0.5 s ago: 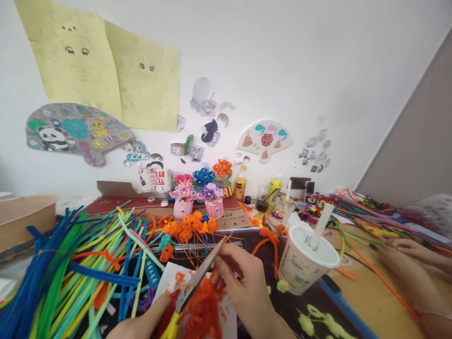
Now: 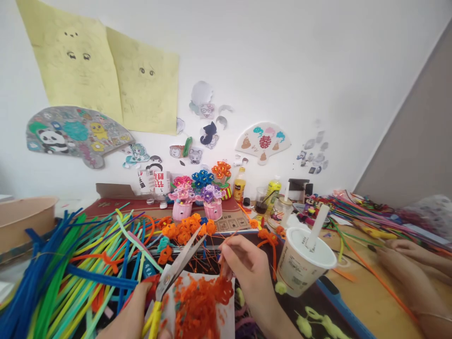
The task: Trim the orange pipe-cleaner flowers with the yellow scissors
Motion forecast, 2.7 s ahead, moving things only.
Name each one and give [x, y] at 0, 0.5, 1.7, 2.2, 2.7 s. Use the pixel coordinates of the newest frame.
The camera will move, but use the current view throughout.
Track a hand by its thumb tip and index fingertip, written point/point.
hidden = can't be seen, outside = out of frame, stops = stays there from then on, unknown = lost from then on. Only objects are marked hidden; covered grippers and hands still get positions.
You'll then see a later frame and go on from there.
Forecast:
yellow and red handled scissors: hidden [146, 284] [127, 299] [137, 305] [85, 278]
thin trimmed orange pipe-cleaner wire: hidden [192, 281] [183, 288] [189, 287] [185, 266]
right hand: [222, 245]/[220, 254] [206, 276]/[201, 293] [194, 292]/[196, 298] [200, 281]/[202, 288] [205, 294]/[200, 264]

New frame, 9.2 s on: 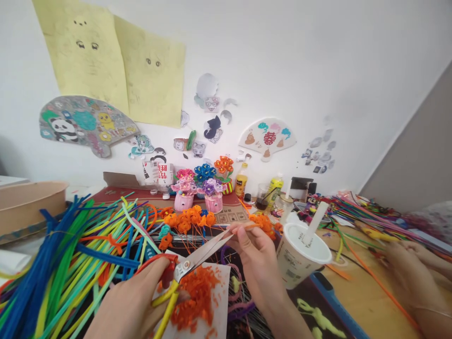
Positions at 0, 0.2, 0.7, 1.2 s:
left hand: [172, 291]/[170, 275] [170, 291]/[170, 279] [174, 293]/[173, 282] [194, 268]/[184, 276]

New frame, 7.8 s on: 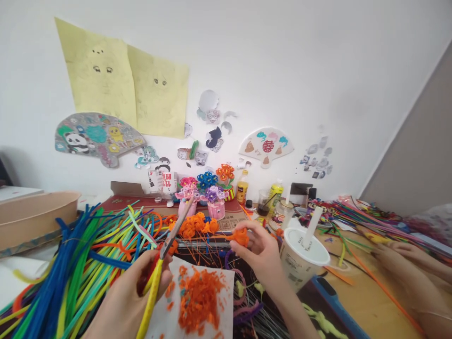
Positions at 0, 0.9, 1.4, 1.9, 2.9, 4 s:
yellow and red handled scissors: [162, 258] [177, 271] [179, 273] [179, 274] [174, 266] [182, 276]
orange pipe-cleaner flower: [241, 237] [255, 238] [256, 237] [258, 236] [257, 228] [259, 232]
left hand: [176, 278]/[164, 260] [178, 285]/[170, 278] [178, 291]/[170, 289] [183, 288]/[174, 288] [172, 286]/[169, 282] [180, 290]/[177, 282]
right hand: [231, 242]/[236, 232] [247, 238]/[250, 231] [248, 239]/[252, 232] [249, 239]/[254, 230] [248, 231]/[255, 217] [250, 235]/[256, 223]

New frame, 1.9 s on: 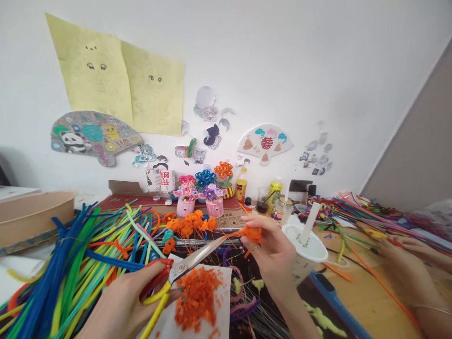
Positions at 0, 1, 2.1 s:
yellow and red handled scissors: [175, 272] [170, 265] [178, 274]
left hand: [179, 286]/[170, 286] [168, 284]/[165, 280] [176, 289]/[173, 281]
right hand: [245, 236]/[249, 227] [243, 228]/[251, 214] [245, 233]/[252, 221]

